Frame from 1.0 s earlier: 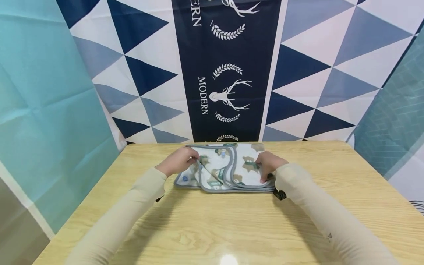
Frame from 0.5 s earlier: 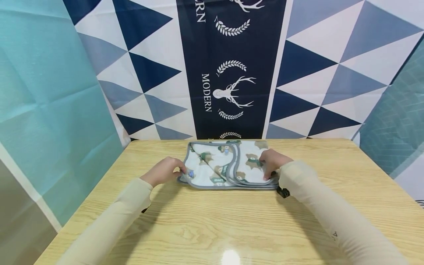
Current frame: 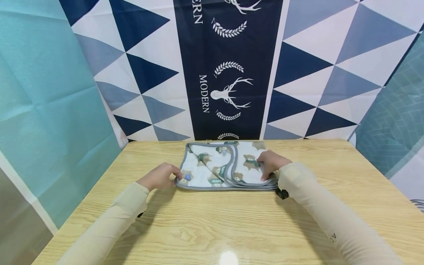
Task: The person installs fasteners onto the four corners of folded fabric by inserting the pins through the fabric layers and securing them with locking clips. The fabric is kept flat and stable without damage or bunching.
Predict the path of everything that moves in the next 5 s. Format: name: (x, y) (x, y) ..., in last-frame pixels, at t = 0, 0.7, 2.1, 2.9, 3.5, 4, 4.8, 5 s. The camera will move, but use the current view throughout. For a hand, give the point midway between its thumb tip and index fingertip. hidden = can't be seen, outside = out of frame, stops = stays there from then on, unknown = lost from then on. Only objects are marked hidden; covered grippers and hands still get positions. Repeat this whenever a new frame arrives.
left hand: (184, 182) (211, 149) (227, 154) (207, 158) (192, 162) (185, 175) (216, 153) (230, 148)

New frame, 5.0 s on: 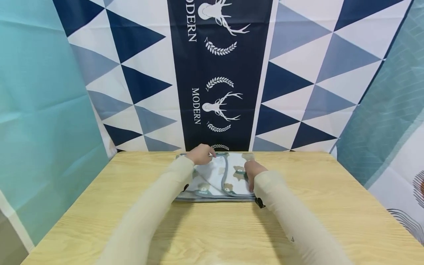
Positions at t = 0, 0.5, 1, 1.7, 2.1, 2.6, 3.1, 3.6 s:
left hand: (220, 158) (228, 155) (223, 158) (207, 157) (199, 159) (189, 165) (179, 180) unknown

